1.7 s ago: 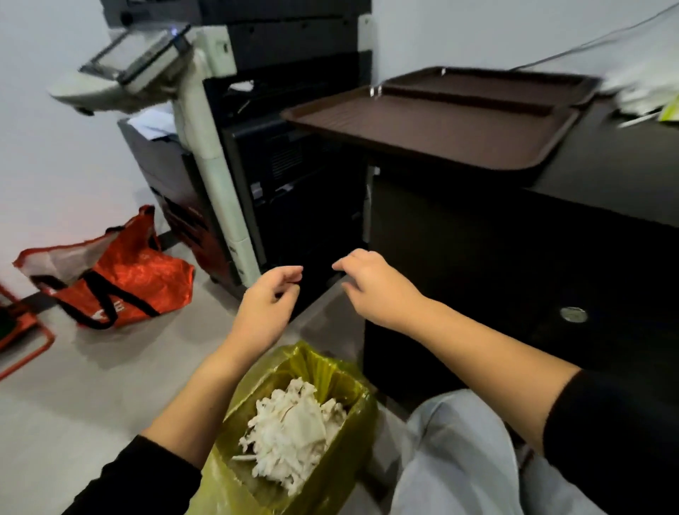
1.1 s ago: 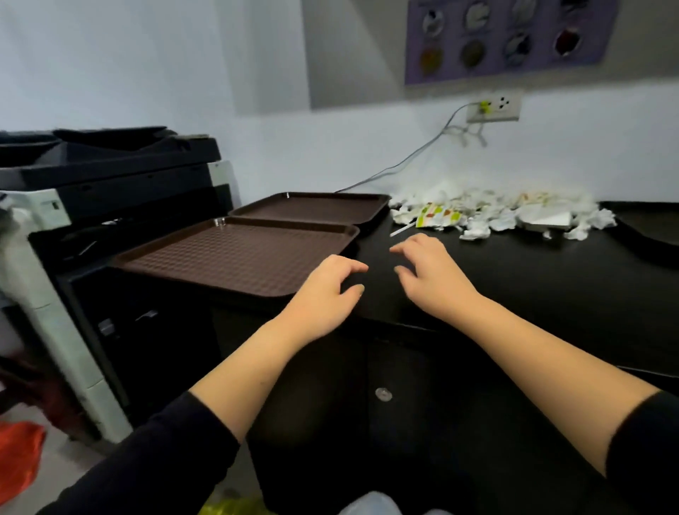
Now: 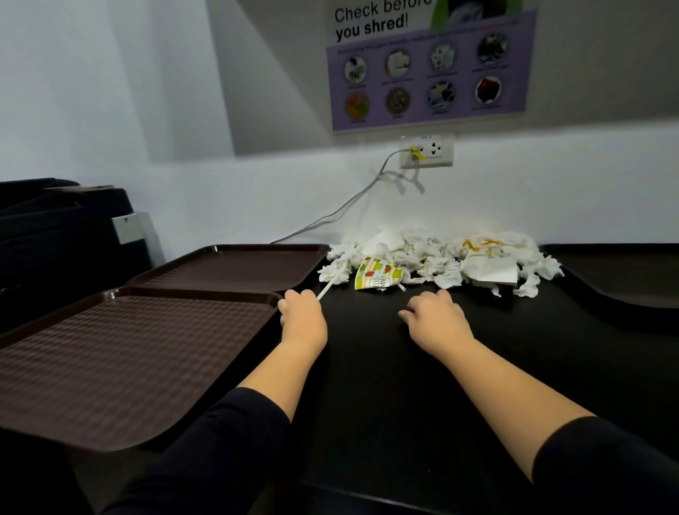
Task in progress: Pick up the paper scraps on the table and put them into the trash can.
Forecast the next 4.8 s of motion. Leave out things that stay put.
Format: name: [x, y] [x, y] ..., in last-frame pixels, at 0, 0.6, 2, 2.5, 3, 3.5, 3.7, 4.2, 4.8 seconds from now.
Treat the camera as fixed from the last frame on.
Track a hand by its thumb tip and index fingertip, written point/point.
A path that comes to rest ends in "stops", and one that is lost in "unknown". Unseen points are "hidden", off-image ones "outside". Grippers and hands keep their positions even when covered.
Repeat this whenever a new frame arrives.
white bendy straw: [327, 287] [262, 293] hidden hidden hidden hidden hidden hidden hidden
small white paper scrap: [398, 303] [317, 352] outside hidden hidden hidden hidden hidden hidden
crumpled white tissue: hidden hidden hidden hidden [337, 271] [337, 271] [337, 271] [347, 272] [354, 281]
left hand: [304, 312]/[311, 303] [223, 368]/[246, 349] outside outside outside [340, 336]/[343, 308] [355, 301]/[348, 275] [350, 273]/[348, 267] [350, 284]/[350, 269]
right hand: [405, 308]/[410, 308] [329, 353]/[316, 331] outside outside outside/[62, 483] [408, 330]/[405, 302] [391, 308]/[398, 279] [369, 281]/[375, 270] [394, 280]/[390, 264]

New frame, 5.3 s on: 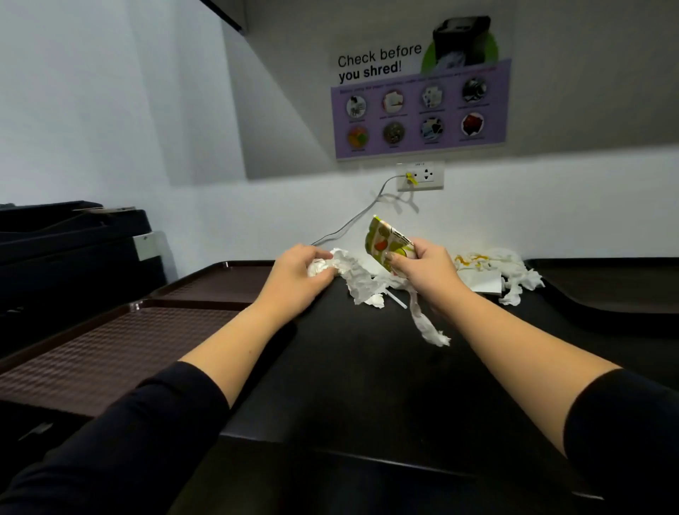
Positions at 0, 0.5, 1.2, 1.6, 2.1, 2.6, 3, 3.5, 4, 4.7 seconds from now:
flattened fruit-print paper cup: [388, 243] [217, 242] outside outside outside outside outside stops
crumpled white tissue: [345, 271] [172, 334] outside outside hidden hidden hidden hidden hidden hidden
left hand: [333, 265]/[331, 253] [155, 307]/[154, 306] outside outside outside outside outside outside [309, 368]/[315, 336] [393, 300]/[379, 273]
right hand: [386, 256]/[389, 261] [213, 264]/[213, 254] outside outside outside outside outside outside [347, 356]/[342, 326] [406, 306]/[416, 281]

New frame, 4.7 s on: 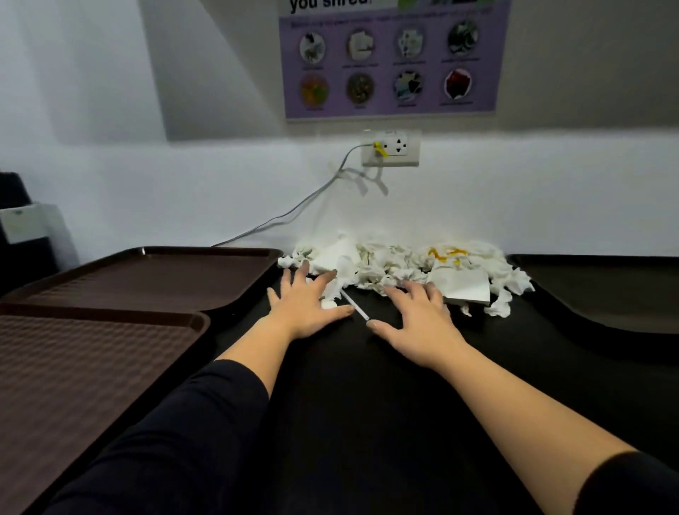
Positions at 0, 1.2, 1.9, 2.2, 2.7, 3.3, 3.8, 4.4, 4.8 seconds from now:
white bendy straw: [354, 305] [368, 280] hidden hidden outside hidden hidden hidden hidden
torn white tissue: [331, 294] [279, 290] outside hidden outside hidden hidden hidden hidden
left hand: [352, 307]/[336, 270] [257, 267]/[268, 266] unknown
right hand: [368, 318]/[382, 282] [394, 315]/[392, 321] outside unknown

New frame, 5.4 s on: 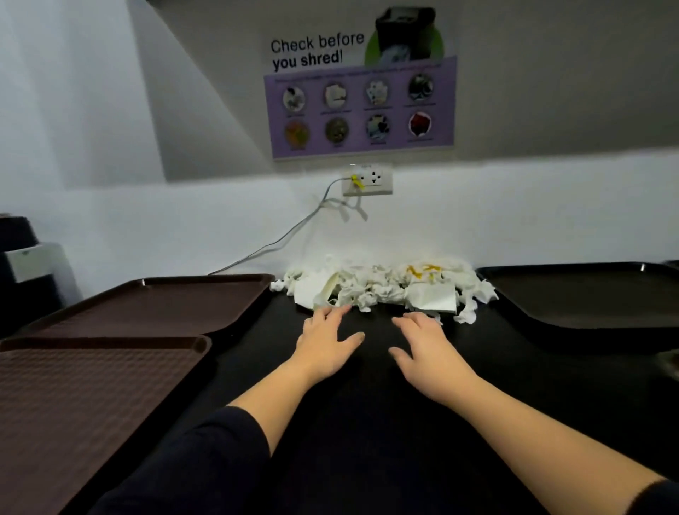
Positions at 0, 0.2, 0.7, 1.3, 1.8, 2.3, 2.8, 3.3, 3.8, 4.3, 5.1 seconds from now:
twisted white tissue scrap: [364, 301] [364, 301] [365, 298] [341, 302] [223, 296] outside hidden hidden outside hidden hidden
small white tissue wad: hidden hidden [384, 288] [387, 303] [335, 264] outside outside outside outside outside hidden
left hand: [363, 331]/[350, 302] [374, 311]/[369, 278] [357, 300]/[363, 290] [334, 323]/[347, 306] [229, 322]/[242, 300] outside unknown
right hand: [388, 342]/[392, 310] [380, 315]/[377, 282] [388, 305]/[380, 303] [395, 314]/[379, 290] [328, 273]/[322, 241] outside outside outside outside outside outside

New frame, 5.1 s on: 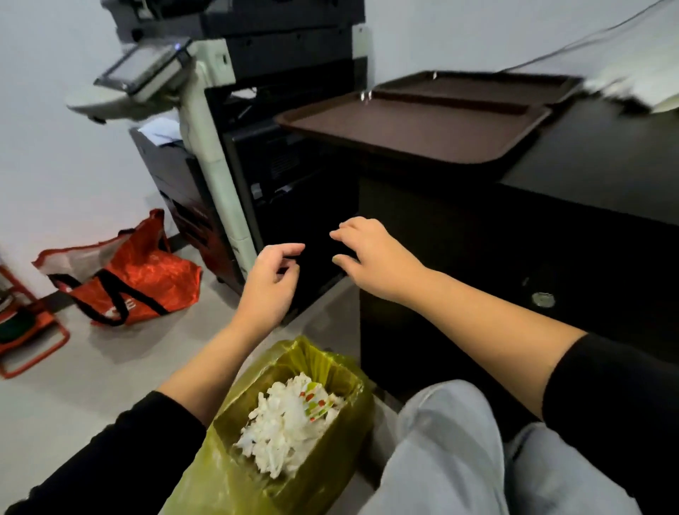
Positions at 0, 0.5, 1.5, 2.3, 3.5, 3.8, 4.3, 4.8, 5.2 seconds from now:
small crumpled paper scrap: outside outside outside outside [253, 350] hidden hidden hidden hidden
flattened white paper cup: outside outside outside outside [285, 262] [303, 299] [320, 327] [288, 382] [288, 382]
left hand: [294, 262]/[304, 245] [608, 157]/[649, 130] outside outside [244, 333]/[253, 328] [259, 316]/[273, 325] [261, 366]/[257, 365] [241, 373]/[242, 366] [255, 316]/[260, 307]
right hand: [333, 254]/[327, 227] outside outside outside [268, 274]/[283, 252] [288, 308]/[303, 293] [315, 318]/[330, 315] [307, 355]/[320, 358] [297, 308]/[300, 292]

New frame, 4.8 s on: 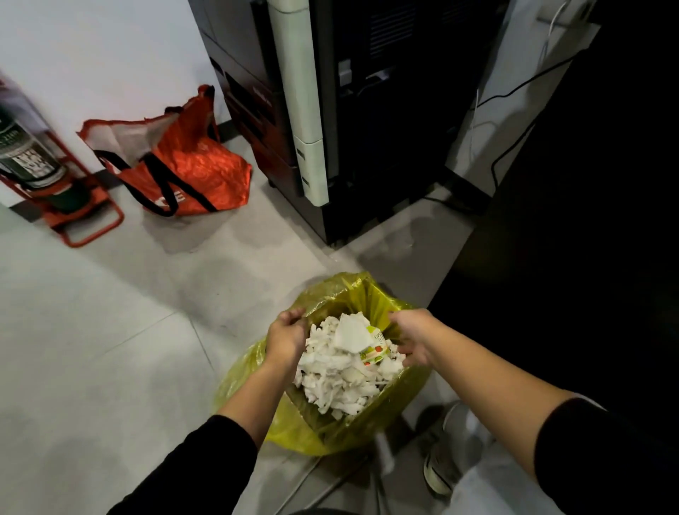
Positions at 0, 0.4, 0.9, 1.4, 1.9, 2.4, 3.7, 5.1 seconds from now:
long white tissue strip: hidden hidden hidden hidden outside outside hidden [376, 277]
left hand: [302, 319]/[303, 309] [339, 268]/[344, 254] unknown
right hand: [387, 319]/[398, 321] [406, 273]/[407, 247] unknown

